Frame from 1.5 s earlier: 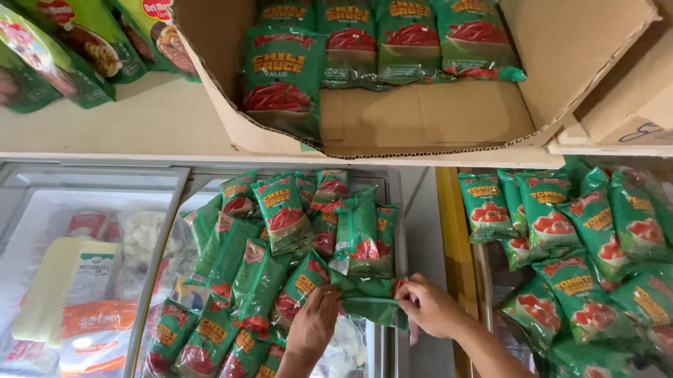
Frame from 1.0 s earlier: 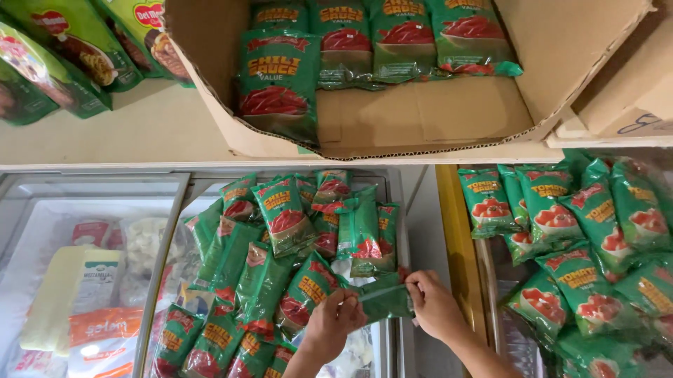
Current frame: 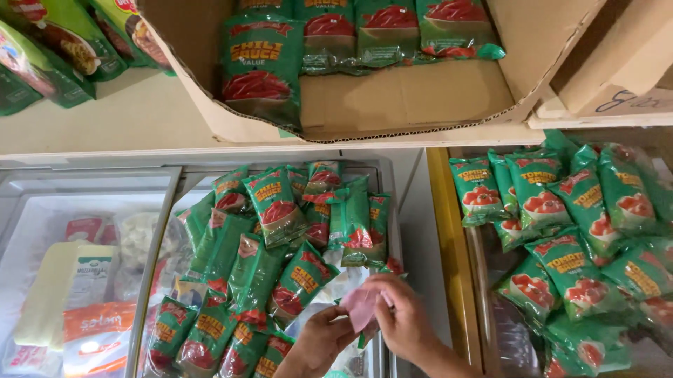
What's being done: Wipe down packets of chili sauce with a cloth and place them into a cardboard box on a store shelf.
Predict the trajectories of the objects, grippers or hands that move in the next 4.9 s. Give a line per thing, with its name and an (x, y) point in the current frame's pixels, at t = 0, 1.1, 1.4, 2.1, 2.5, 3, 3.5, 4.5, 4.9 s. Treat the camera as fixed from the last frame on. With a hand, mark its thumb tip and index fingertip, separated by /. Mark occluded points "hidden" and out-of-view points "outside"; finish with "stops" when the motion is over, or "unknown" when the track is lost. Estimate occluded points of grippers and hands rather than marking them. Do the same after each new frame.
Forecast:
green chili sauce packet: (376, 305) (365, 304) (372, 301) (368, 303) (367, 303) (373, 338) (371, 338) (395, 252) (384, 167)
pink cloth: (361, 306) (407, 301) (417, 300) hidden hidden (433, 337) (372, 320) (488, 310) (520, 130)
left hand: (351, 317)/(359, 310) (342, 312)/(345, 310) (342, 310)/(342, 308) (350, 320)/(341, 318) (343, 299)/(335, 296) (350, 278)/(392, 305) (346, 307)/(371, 298) (355, 239)/(370, 221) (335, 236)/(332, 194)
right hand: (385, 296)/(376, 281) (384, 298)/(382, 294) (418, 288)/(418, 287) (398, 306)/(402, 304) (391, 328)/(398, 291) (394, 294)/(390, 295) (379, 294)/(365, 279) (468, 280)/(449, 260) (480, 159)/(481, 118)

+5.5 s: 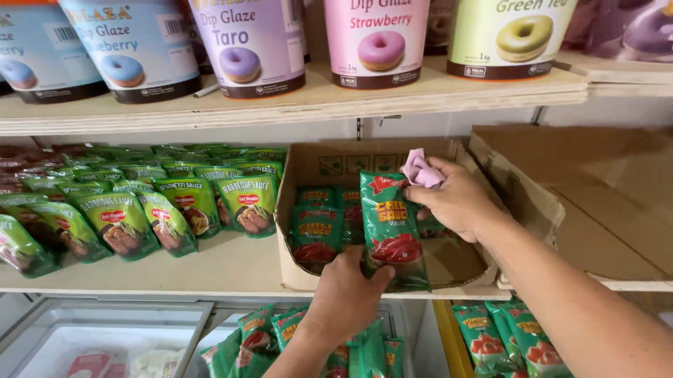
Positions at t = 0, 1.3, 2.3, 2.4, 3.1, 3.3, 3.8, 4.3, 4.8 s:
green chili sauce packet: (391, 229) (367, 249) (381, 237) stops
pink cloth: (422, 170) (422, 253) outside outside outside outside outside outside outside
left hand: (389, 268)/(373, 265) (405, 247)/(382, 203) outside outside outside outside outside outside outside
right hand: (406, 192)/(404, 173) (426, 264)/(429, 248) outside outside outside outside outside outside outside

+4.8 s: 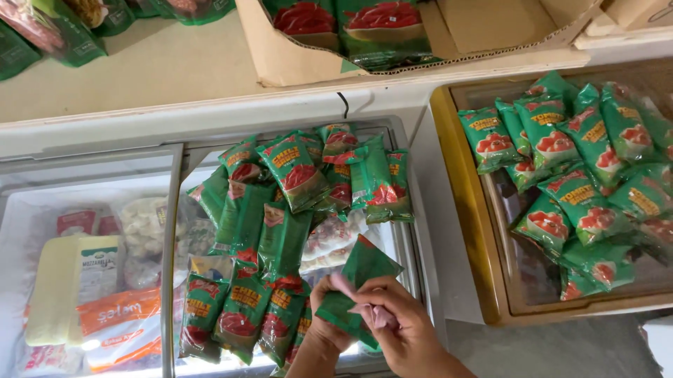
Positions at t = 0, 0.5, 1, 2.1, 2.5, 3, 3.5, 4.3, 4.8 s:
green chili sauce packet: (360, 289) (373, 290) (354, 309) (372, 293) (372, 282) (395, 287) (400, 292) (404, 299) (405, 300)
pink cloth: (363, 302) (400, 247) (359, 272) hidden hidden hidden (432, 285) (435, 292) (439, 293)
left hand: (338, 278)/(365, 276) (340, 268)/(385, 268) (338, 287)/(374, 274) (338, 256)/(350, 237) (372, 280)/(365, 263) (370, 277)/(376, 275) (374, 299)/(373, 292) (380, 308)/(385, 305) (376, 286)/(359, 276)
right hand: (361, 318)/(355, 303) (407, 250)/(396, 236) (378, 298)/(361, 288) (379, 287)/(371, 265) (396, 287)/(376, 266) (421, 290)/(418, 274) (418, 310)/(421, 298) (426, 314)/(428, 302) (429, 315)/(433, 314)

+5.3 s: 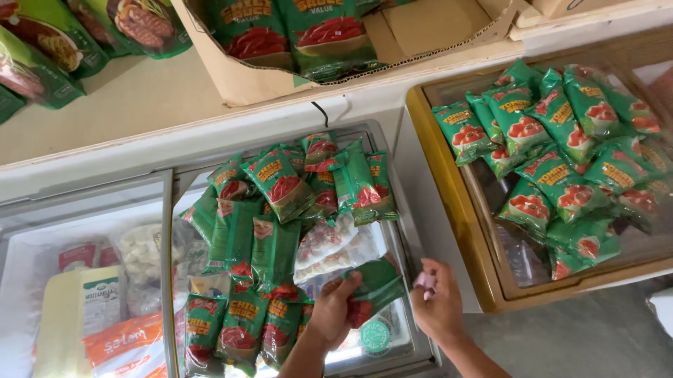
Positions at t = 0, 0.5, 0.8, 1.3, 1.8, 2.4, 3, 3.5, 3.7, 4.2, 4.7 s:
green chili sauce packet: (370, 290) (363, 266) (363, 275) (379, 278) (381, 278) (402, 271) (422, 273) (390, 266) (379, 256) stops
pink cloth: (426, 282) (391, 246) (376, 270) (402, 263) (426, 285) (422, 258) (440, 250) (433, 267) (426, 270) (418, 266) (410, 278)
left hand: (355, 276)/(364, 280) (342, 266)/(354, 268) (343, 267)/(358, 271) (360, 269)/(376, 274) (344, 267)/(367, 262) (406, 262)/(404, 246) (411, 259)/(382, 232) (370, 256)/(380, 258) (371, 255)/(375, 260) (374, 260)/(383, 263) (388, 253)/(381, 261)
right hand: (416, 283)/(421, 267) (396, 257)/(392, 250) (387, 275)/(379, 268) (405, 270)/(400, 266) (418, 244)/(402, 250) (408, 273)/(397, 258) (427, 261)/(412, 257) (410, 263)/(417, 250) (407, 270)/(410, 254) (407, 277)/(412, 268) (402, 278)/(405, 267)

